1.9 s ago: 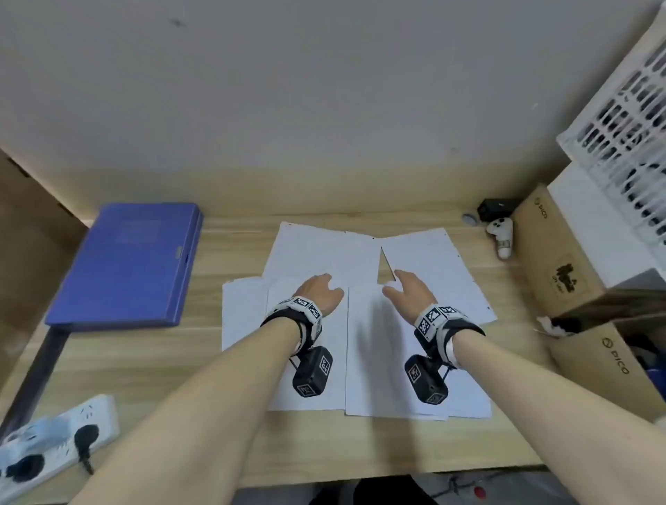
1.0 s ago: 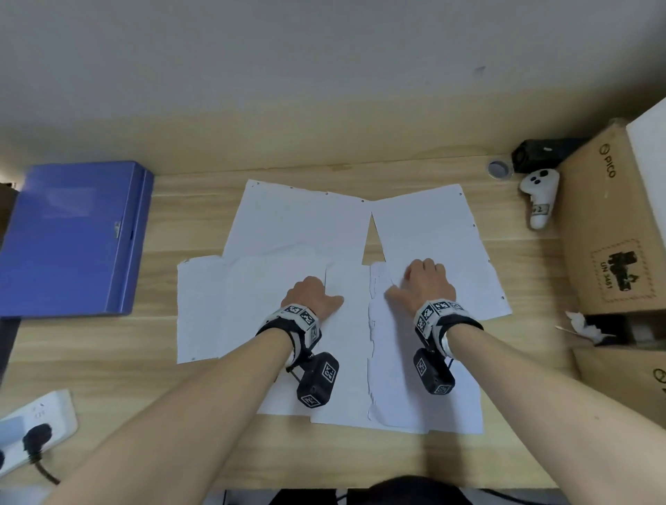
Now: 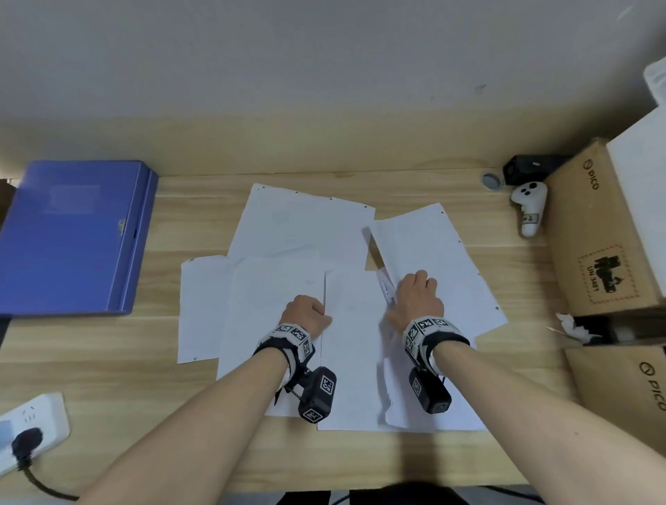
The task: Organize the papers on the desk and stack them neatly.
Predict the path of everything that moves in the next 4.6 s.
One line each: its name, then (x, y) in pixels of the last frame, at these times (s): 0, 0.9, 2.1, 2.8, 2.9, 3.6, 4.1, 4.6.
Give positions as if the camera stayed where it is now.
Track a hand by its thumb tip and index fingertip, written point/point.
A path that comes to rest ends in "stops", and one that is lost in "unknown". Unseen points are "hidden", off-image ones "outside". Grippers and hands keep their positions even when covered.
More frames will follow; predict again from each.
stack of white printed papers: (429, 359) (416, 266) (458, 306) (460, 287) (482, 287) (504, 279) stops
white paper with map: (437, 269) (395, 119) (417, 218) (417, 219) (439, 223) (466, 227) stops
white hole-punched text pages: (304, 224) (304, 224) (304, 224) (304, 224) (304, 224) (306, 225) (307, 233) (311, 245)
white lined paper with swan picture: (354, 349) (282, 275) (427, 312) (405, 315) (425, 315) (435, 324) stops
white paper with table drawing: (268, 323) (268, 323) (268, 323) (268, 323) (268, 323) (278, 333) (276, 329) (280, 340)
white paper with small picture: (202, 309) (202, 309) (202, 309) (202, 309) (202, 309) (202, 309) (194, 276) (199, 286)
left hand: (325, 321)/(325, 320) (255, 226)/(251, 224) (430, 282)/(421, 288) (289, 296)/(292, 273) (294, 303)/(297, 277) (255, 280)/(247, 243) (257, 283)/(248, 254) (256, 286)/(250, 263)
right hand: (401, 306)/(407, 291) (444, 206)/(467, 223) (476, 285)/(476, 275) (386, 302)/(392, 271) (404, 305)/(412, 275) (346, 245)/(350, 227) (335, 228)/(342, 206) (361, 246)/(358, 245)

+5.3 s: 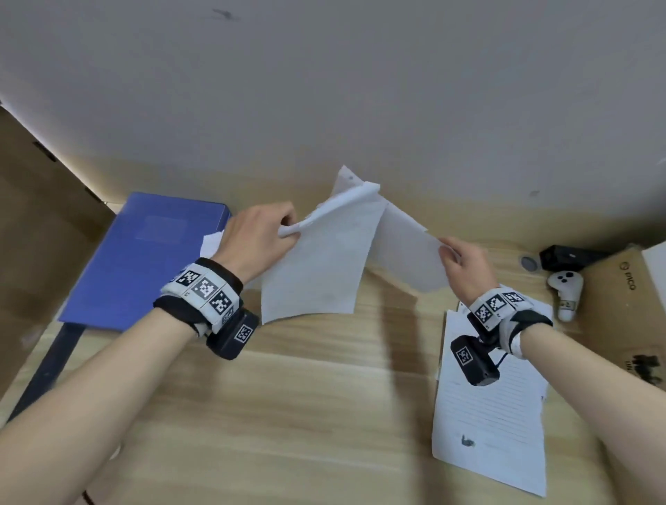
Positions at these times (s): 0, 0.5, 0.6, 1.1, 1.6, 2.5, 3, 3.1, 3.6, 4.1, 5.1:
white hole-punched text pages: (401, 239) (375, 250) (366, 260) (372, 298) (372, 300) (415, 303) (491, 383) (492, 391) (486, 396) (493, 390) (359, 352)
white paper with table drawing: (323, 255) (327, 321) (327, 341) (325, 375) (338, 380) (345, 384) (379, 355) (383, 345) (386, 342) (371, 352) hidden
white paper with small picture: (213, 246) (317, 279) (295, 309) (295, 309) (295, 309) (295, 309) (295, 309) (295, 309) (295, 309) (394, 394) hidden
left hand: (294, 232)/(285, 233) (320, 351)/(329, 348) (319, 373)/(329, 371) (344, 421)/(336, 388) (316, 342)/(307, 320) (320, 357)/(312, 352) (362, 319)/(363, 312) (365, 308)/(367, 301) (367, 325)/(386, 295) (351, 325)/(349, 313) (313, 349)/(308, 338)
right hand: (444, 251)/(435, 240) (431, 273)/(420, 263) (424, 290)/(412, 279) (389, 360)/(382, 354) (415, 291)/(413, 288) (449, 309)/(449, 311) (531, 402)/(527, 395) (533, 413)/(530, 410) (507, 421)/(540, 419) (533, 402)/(536, 411) (394, 353)/(397, 346)

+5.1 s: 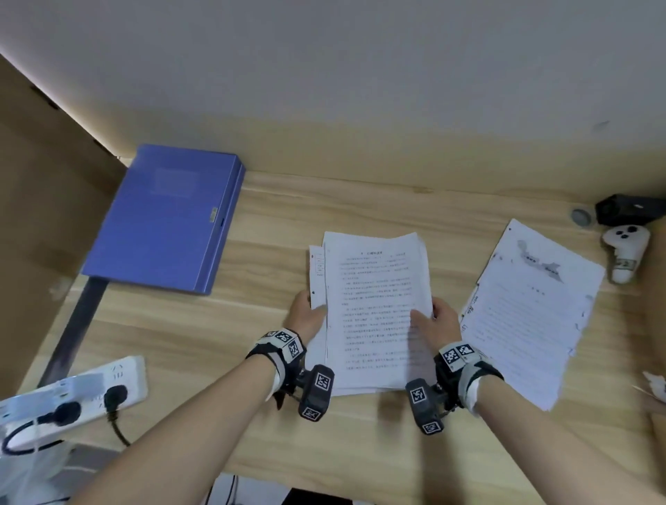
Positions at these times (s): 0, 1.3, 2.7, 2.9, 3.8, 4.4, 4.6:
stack of white printed papers: (526, 328) (617, 336) (352, 326) (350, 326) (396, 300) (412, 306) (411, 303)
white hole-punched text pages: (377, 310) (368, 293) hidden hidden hidden hidden hidden
left hand: (329, 306)/(323, 295) (470, 307)/(466, 299) (322, 318)/(304, 306) (321, 318)/(314, 307) (346, 272)/(344, 249) (374, 273)/(373, 252) (378, 282)/(364, 254)
right hand: (415, 313)/(419, 305) (551, 342)/(556, 346) (396, 308)/(416, 306) (392, 315)/(410, 316) (422, 281)/(433, 261) (433, 277)/(445, 263) (428, 287)/(441, 269)

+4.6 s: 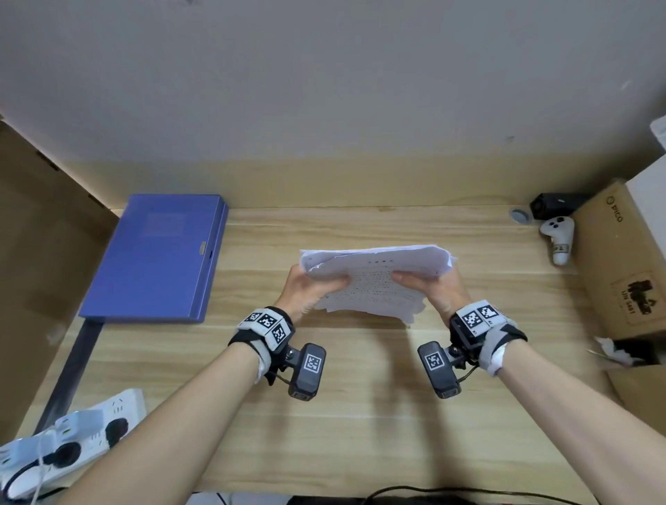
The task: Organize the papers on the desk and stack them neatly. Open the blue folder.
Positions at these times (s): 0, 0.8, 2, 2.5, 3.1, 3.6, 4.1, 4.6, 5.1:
blue box folder: (153, 255) (153, 255) (153, 255) (153, 255) (153, 255) (172, 255) (197, 259) (284, 281) (304, 296)
stack of white printed papers: (375, 279) (403, 327) (409, 332) (415, 330) (415, 319) stops
left hand: (352, 278)/(339, 259) (365, 326)/(367, 322) (367, 327)/(365, 324) (352, 307)/(356, 313) (185, 265)/(196, 262) (137, 277)/(102, 260) (146, 277)/(131, 267) (243, 302)/(235, 291) (266, 318)/(254, 296)
right hand: (394, 276)/(402, 261) (435, 297)/(439, 293) (450, 307)/(461, 303) (443, 280)/(457, 273) (289, 261)/(287, 258) (203, 264)/(213, 259) (226, 270)/(229, 259) (320, 298)/(316, 277) (357, 307)/(353, 303)

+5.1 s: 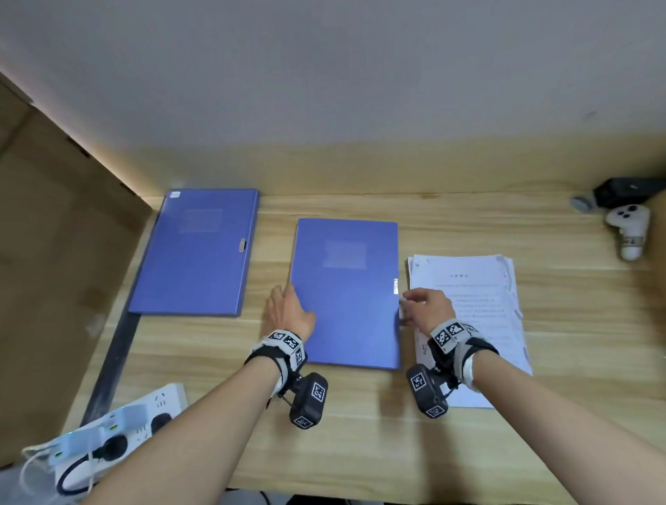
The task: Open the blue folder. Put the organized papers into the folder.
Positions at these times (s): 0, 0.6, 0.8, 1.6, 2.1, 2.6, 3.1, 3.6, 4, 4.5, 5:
blue box folder: (344, 289) (336, 289) (336, 290) (336, 287) (334, 288) (294, 286) (299, 288) (284, 283) (264, 283) stops
stack of white printed papers: (468, 318) (468, 318) (468, 318) (468, 318) (468, 318) (468, 318) (468, 318) (468, 318) (466, 326) (474, 332) (444, 280)
left hand: (307, 313)/(293, 289) (403, 319)/(375, 316) (401, 313)/(382, 321) (393, 284)/(381, 289) (266, 246)/(267, 254) (209, 297)/(217, 249) (254, 317)/(257, 299) (357, 287)/(357, 272) (427, 318)/(421, 323) (445, 327)/(435, 324) (436, 300)/(419, 295)
right hand: (404, 303)/(399, 299) (461, 304)/(452, 301) (454, 300)/(445, 298) (439, 297)/(430, 295) (374, 319)/(365, 296) (365, 316)/(367, 287) (364, 312)/(367, 292) (435, 307)/(434, 292) (513, 332)/(519, 326) (513, 332)/(513, 326) (487, 283)/(483, 269)

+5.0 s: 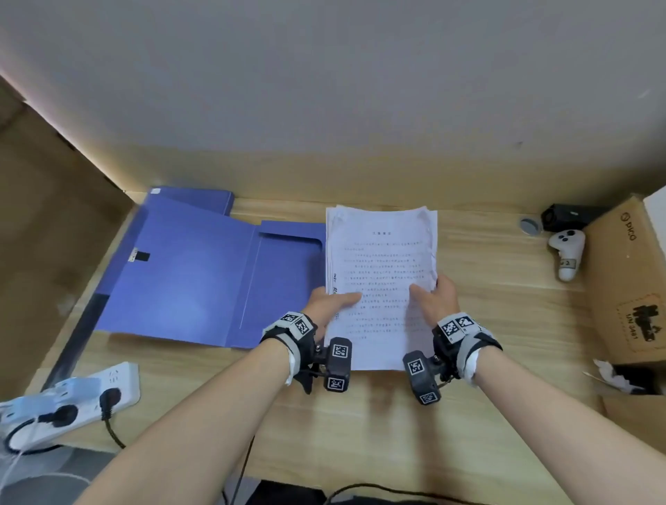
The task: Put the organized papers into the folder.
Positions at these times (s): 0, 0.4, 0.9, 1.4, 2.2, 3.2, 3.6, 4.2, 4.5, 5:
blue box folder: (239, 281) (239, 281) (297, 293) (283, 290) (250, 289) (256, 290) stops
stack of white printed papers: (380, 284) (293, 273) (216, 275) (203, 269) (273, 280) (289, 281) stops
left hand: (364, 300)/(355, 296) (264, 281)/(261, 277) (189, 275)/(187, 273) (174, 271)/(173, 273) (245, 289)/(242, 290) (264, 283)/(275, 279) (265, 271)/(258, 268) (270, 262)/(276, 244) (271, 260)/(279, 243) (275, 274)/(268, 265)
right hand: (415, 289)/(414, 276) (332, 274)/(333, 265) (312, 298)/(327, 269) (312, 296)/(326, 268) (319, 294)/(324, 269) (325, 281)/(338, 256) (324, 279)/(331, 256) stops

